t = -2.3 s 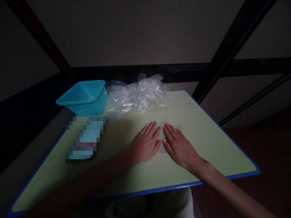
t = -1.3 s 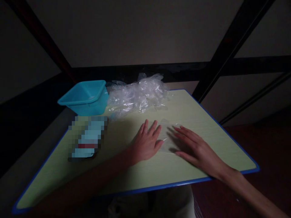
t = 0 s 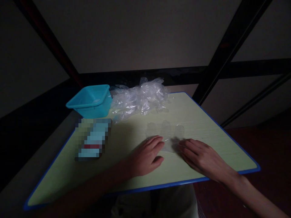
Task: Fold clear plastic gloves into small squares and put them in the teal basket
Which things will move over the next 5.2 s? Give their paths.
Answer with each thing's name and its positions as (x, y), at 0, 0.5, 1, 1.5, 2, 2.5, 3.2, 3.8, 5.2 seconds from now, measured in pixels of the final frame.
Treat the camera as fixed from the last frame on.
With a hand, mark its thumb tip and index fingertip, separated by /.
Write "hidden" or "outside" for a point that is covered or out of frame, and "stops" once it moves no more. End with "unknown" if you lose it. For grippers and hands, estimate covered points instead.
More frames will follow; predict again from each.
clear plastic glove: (165, 137) (166, 136) (174, 145) (178, 171) (156, 150) (153, 141) (155, 144) (152, 143) (153, 140)
left hand: (162, 158)/(166, 145) (157, 150)/(163, 146) (153, 148)/(156, 149) (149, 160)/(148, 162) (146, 137)/(141, 137) (148, 123)/(149, 124) (147, 146)/(150, 136) (138, 138)/(141, 130) (152, 169)/(159, 147)
right hand: (182, 152)/(180, 153) (187, 148)/(180, 148) (197, 146)/(191, 150) (204, 149)/(204, 161) (168, 138)/(171, 138) (172, 149)/(166, 146) (164, 146)/(155, 130) (162, 150)/(156, 132) (178, 160)/(169, 159)

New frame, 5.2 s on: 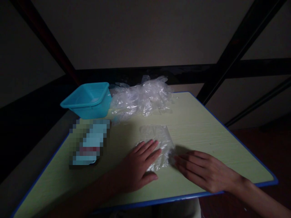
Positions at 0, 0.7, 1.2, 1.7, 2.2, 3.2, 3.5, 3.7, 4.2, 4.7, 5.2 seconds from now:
clear plastic glove: (156, 145) (156, 142) (157, 140) (159, 140) (158, 137) (156, 138) (156, 138) (156, 138) (156, 137) (160, 136) (157, 135)
left hand: (155, 178)/(162, 152) (152, 170)/(157, 148) (146, 156)/(149, 158) (145, 151)/(146, 158) (147, 139)/(143, 146) (140, 150)/(143, 131) (139, 146)/(142, 131) (139, 146)/(142, 132) (138, 147)/(143, 134) (171, 149)/(171, 134) (176, 162)/(174, 139)
right hand: (186, 171)/(174, 168) (176, 157)/(170, 154) (179, 154)/(173, 154) (177, 149)/(177, 153) (168, 131)/(173, 140) (167, 131)/(168, 135) (166, 132)/(168, 135) (166, 130)/(170, 134) (170, 129)/(172, 128) (174, 128)/(174, 129) (172, 130)/(174, 131)

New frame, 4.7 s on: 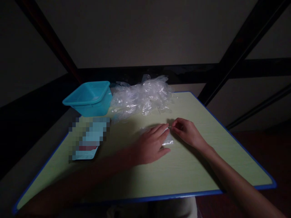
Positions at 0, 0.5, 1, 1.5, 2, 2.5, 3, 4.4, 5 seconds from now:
left hand: (167, 149)/(169, 133) (172, 161)/(172, 139) (173, 163)/(174, 140) (173, 165)/(177, 144) (161, 148)/(161, 131) (155, 146)/(156, 131) (156, 148)/(156, 131) (156, 148)/(155, 132) (156, 151)/(159, 131)
right hand: (172, 128)/(172, 129) (170, 130)/(172, 131) (172, 129)/(173, 130) (171, 129)/(173, 131) (167, 128)/(162, 128) (154, 142)/(154, 128) (155, 145)/(156, 127) (171, 138)/(169, 140) (169, 144)/(170, 146)

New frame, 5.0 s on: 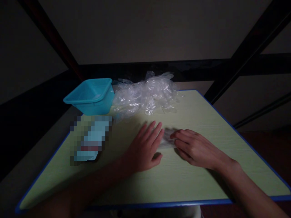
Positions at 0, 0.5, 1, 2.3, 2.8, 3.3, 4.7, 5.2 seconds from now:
clear plastic glove: (165, 137) (158, 138) (180, 157) (160, 143) (161, 143) (159, 142) (163, 146) (164, 143)
left hand: (160, 153)/(164, 132) (162, 147)/(166, 141) (177, 164)/(179, 170) (158, 146)/(164, 137) (153, 141)/(153, 145) (152, 140)/(151, 144) (150, 139)/(154, 140) (154, 138)/(152, 142)
right hand: (175, 147)/(175, 148) (169, 154)/(170, 157) (191, 138)/(166, 145) (162, 140)/(160, 136) (163, 139)/(163, 138) (165, 140)/(165, 137) (171, 140)/(168, 139) (172, 137)/(169, 139)

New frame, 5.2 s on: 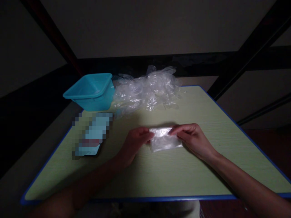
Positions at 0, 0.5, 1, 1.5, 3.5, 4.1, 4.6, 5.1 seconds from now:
clear plastic glove: (165, 139) (163, 138) (163, 139) (163, 134) (154, 144) (157, 143) (157, 143) (159, 144)
left hand: (155, 134)/(152, 138) (155, 136)/(155, 136) (156, 136)/(156, 135) (157, 138)/(158, 131) unknown
right hand: (174, 133)/(170, 136) (176, 132)/(172, 132) (170, 143)/(166, 136) (168, 141)/(163, 131) (170, 153)/(156, 143) (171, 133)/(163, 121) (168, 138)/(167, 128) (169, 136)/(170, 124)

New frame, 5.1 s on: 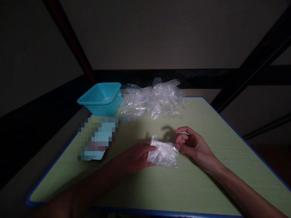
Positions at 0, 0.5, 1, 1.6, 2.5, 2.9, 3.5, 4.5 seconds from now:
clear plastic glove: (163, 153) (162, 151) (162, 150) (159, 146) (159, 145) (161, 148) (161, 151) (162, 157)
left hand: (160, 150)/(161, 146) (158, 147)/(162, 144) (159, 145)/(162, 142) (154, 140)/(160, 138) (160, 149)/(164, 138) (161, 153)/(165, 141) (160, 154)/(164, 143) (164, 160)/(168, 148)
right hand: (173, 146)/(175, 134) (172, 140)/(168, 140) (169, 152)/(168, 143) (173, 144)/(175, 141) (165, 154)/(170, 130) (169, 150)/(168, 134) (175, 151)/(176, 147) (170, 156)/(172, 152)

